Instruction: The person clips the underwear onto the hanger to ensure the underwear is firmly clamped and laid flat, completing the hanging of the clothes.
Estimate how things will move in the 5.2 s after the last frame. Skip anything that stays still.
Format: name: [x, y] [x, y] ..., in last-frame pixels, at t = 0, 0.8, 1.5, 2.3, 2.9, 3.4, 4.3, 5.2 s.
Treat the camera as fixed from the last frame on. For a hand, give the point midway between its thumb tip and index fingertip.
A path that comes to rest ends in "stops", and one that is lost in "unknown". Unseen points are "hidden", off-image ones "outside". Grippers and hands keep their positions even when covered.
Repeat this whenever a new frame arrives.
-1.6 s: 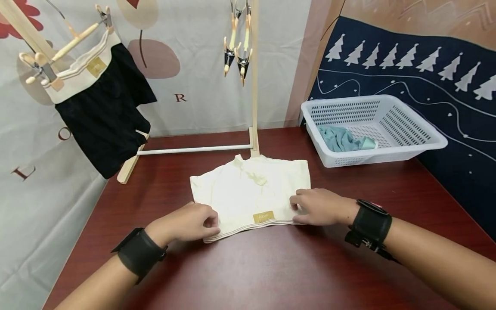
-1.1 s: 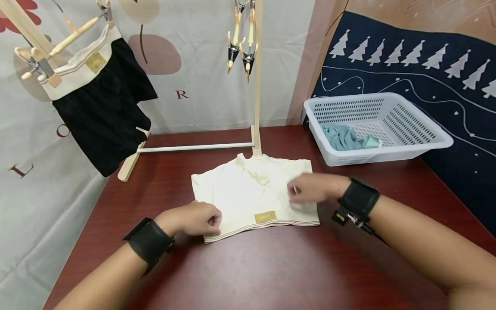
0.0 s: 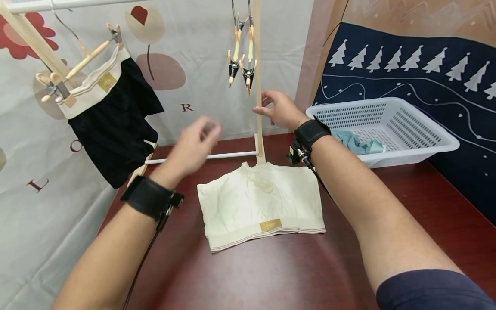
cream boxer briefs: [261, 203] [261, 203] [261, 203] [261, 203] [261, 203] [261, 203] [261, 203] [257, 189]
wooden clip hanger: [236, 47] [236, 46] [208, 37] [195, 144] [250, 192] [268, 197] [269, 237] [265, 245]
left hand: [224, 132] [230, 65] [195, 47] [160, 171] [222, 224] [225, 219] [234, 250] [321, 217]

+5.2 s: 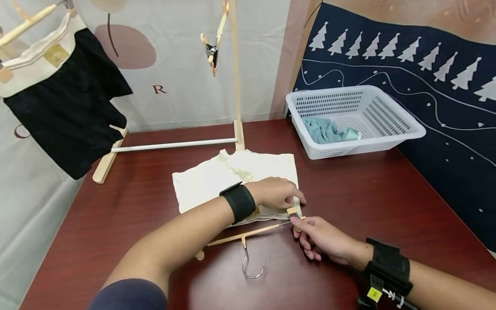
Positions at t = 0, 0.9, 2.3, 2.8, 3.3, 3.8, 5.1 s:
left hand: [299, 205] [295, 201] [296, 204] [286, 197] [215, 199] [186, 235] [186, 231]
right hand: [295, 231] [294, 233] [294, 227] [293, 220] [228, 235] [213, 242] [201, 234]

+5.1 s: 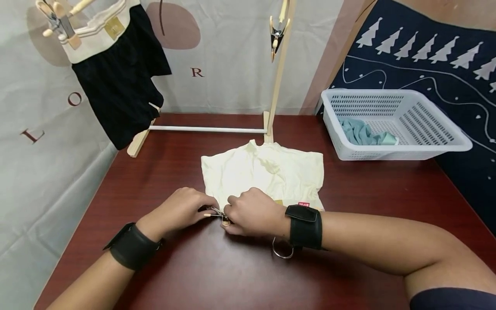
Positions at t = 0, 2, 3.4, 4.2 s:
cream boxer briefs: [262, 177] [261, 189] [264, 181] [172, 114]
wooden clip hanger: [267, 220] [268, 220] [272, 214] [154, 61]
left hand: [216, 216] [219, 219] [235, 212] [112, 88]

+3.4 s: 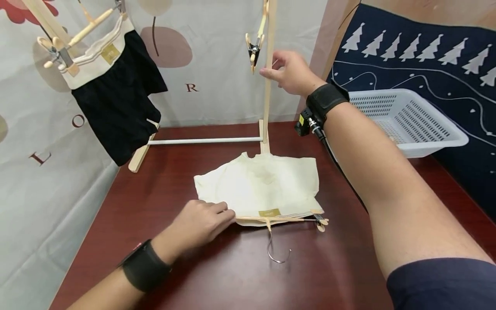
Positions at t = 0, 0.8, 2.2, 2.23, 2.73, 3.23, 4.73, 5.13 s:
cream boxer briefs: [260, 187] [164, 127] [138, 97] stops
teal boxer briefs: [395, 139] [395, 139] [395, 139] [395, 139] [395, 139] [338, 131] [269, 143] [262, 172]
wooden clip hanger: [268, 220] [144, 79] [119, 29] stops
left hand: [231, 219] [105, 106] [227, 123] [239, 135] [265, 166] [265, 169] [270, 155] [262, 163]

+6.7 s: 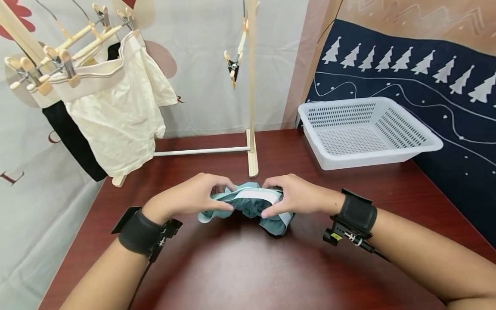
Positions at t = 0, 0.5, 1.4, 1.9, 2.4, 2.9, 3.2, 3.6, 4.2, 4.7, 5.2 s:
teal boxer briefs: [250, 205] [247, 214] [247, 205] [245, 206] [255, 234] [257, 237] [256, 237] [254, 238] [256, 230] stops
left hand: [236, 203] [201, 196] [187, 187] [174, 192] [178, 199] [204, 199] [202, 204] [200, 201] [197, 192] [216, 212] [213, 213]
right hand: [262, 207] [287, 198] [306, 170] [314, 180] [332, 186] [300, 188] [299, 185] [289, 195] [296, 181] [298, 201] [283, 180]

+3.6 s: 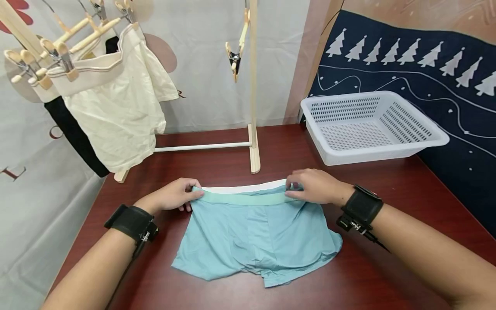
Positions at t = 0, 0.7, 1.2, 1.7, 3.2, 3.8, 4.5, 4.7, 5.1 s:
wooden clip hanger: [243, 36] [243, 36] [243, 36] [243, 36] [243, 36] [230, 26] [199, 108] [205, 134] [223, 157]
left hand: [201, 197] [199, 189] [217, 209] [215, 209] [243, 49] [214, 52] [149, 144] [160, 167] [182, 181]
right hand: [291, 191] [298, 177] [300, 197] [285, 176] [253, 74] [253, 73] [252, 71] [265, 66] [273, 133]

